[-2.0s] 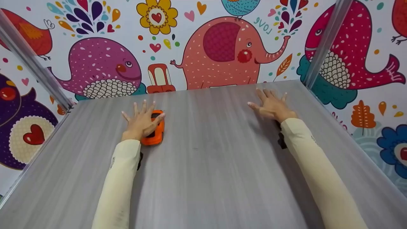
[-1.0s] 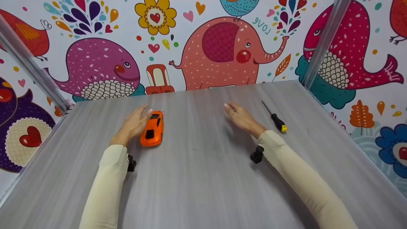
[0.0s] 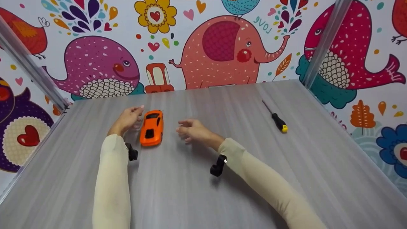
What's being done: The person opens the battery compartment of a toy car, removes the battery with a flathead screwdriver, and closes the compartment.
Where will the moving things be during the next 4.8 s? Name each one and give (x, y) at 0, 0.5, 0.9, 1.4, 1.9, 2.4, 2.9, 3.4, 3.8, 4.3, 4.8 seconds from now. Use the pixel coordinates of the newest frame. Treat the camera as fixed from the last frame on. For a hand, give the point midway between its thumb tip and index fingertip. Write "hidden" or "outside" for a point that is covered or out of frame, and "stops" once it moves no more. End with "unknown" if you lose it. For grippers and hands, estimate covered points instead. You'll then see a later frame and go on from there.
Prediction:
orange toy car: (151, 128) (151, 128) (151, 128) (152, 129) (153, 129) (159, 130) (166, 131) (174, 128) (182, 130) (194, 129) (201, 134)
left hand: (142, 110) (145, 113) (147, 117) (146, 118) (144, 121) (148, 121) (151, 122) (156, 124) (163, 128) (174, 130) (180, 134)
right hand: (176, 130) (165, 132) (162, 133) (158, 137) (159, 133) (168, 132) (177, 132) (191, 129) (203, 129) (216, 130) (221, 131)

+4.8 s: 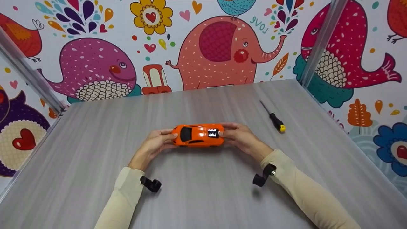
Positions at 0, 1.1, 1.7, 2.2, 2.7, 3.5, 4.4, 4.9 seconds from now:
orange toy car: (198, 135) (206, 140) (208, 142) (208, 143) (208, 143) (209, 141) (207, 133) (206, 131)
left hand: (178, 136) (187, 144) (187, 146) (188, 147) (188, 149) (190, 146) (189, 141) (187, 139)
right hand: (219, 132) (226, 134) (228, 136) (227, 137) (226, 144) (228, 140) (227, 130) (227, 127)

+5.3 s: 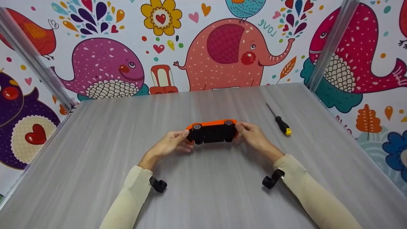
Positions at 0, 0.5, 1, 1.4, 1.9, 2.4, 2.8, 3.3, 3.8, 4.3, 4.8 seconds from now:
black battery cover: (213, 134) (211, 137) (210, 138) (210, 138) (213, 136) (214, 130) (214, 125) (212, 126) (213, 130) (216, 132) (216, 132)
left hand: (191, 139) (188, 136) (187, 134) (188, 132) (192, 126) (195, 117) (199, 122) (201, 126) (204, 131) (209, 134) (208, 136)
right hand: (234, 129) (229, 133) (226, 138) (226, 138) (228, 137) (227, 135) (225, 135) (223, 137) (223, 141) (225, 138) (225, 135)

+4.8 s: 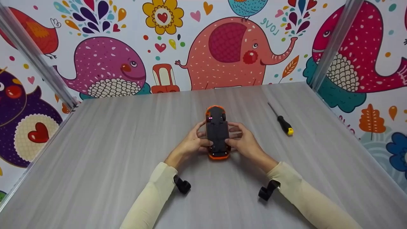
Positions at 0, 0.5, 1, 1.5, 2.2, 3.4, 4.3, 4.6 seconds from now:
black battery cover: (218, 132) (218, 131) (218, 131) (218, 131) (218, 131) (218, 130) (221, 124) (229, 116)
right hand: (226, 135) (225, 132) (221, 132) (221, 133) (222, 134) (224, 130) (229, 122) (237, 114)

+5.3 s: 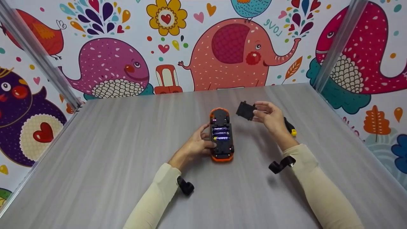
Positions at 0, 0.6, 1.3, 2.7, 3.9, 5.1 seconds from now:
black battery cover: (246, 111) (257, 119) (254, 124) stops
black and yellow screwdriver: (288, 125) (288, 125) (288, 125) (285, 121) (288, 110) (281, 96)
right hand: (255, 110) (263, 119) (262, 124) (286, 126) (293, 114) (298, 85)

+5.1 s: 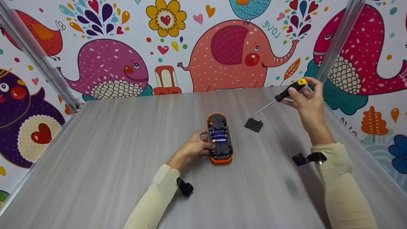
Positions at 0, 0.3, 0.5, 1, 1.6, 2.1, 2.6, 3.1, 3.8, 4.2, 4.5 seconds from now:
black and yellow screwdriver: (280, 97) (271, 100) (266, 102) (252, 110) (249, 112) (246, 112) (241, 116) (253, 115) (249, 114) (244, 117) (239, 120)
right hand: (297, 86) (288, 88) (281, 91) (264, 100) (259, 103) (256, 104) (250, 108) (267, 107) (260, 104) (252, 110) (246, 114)

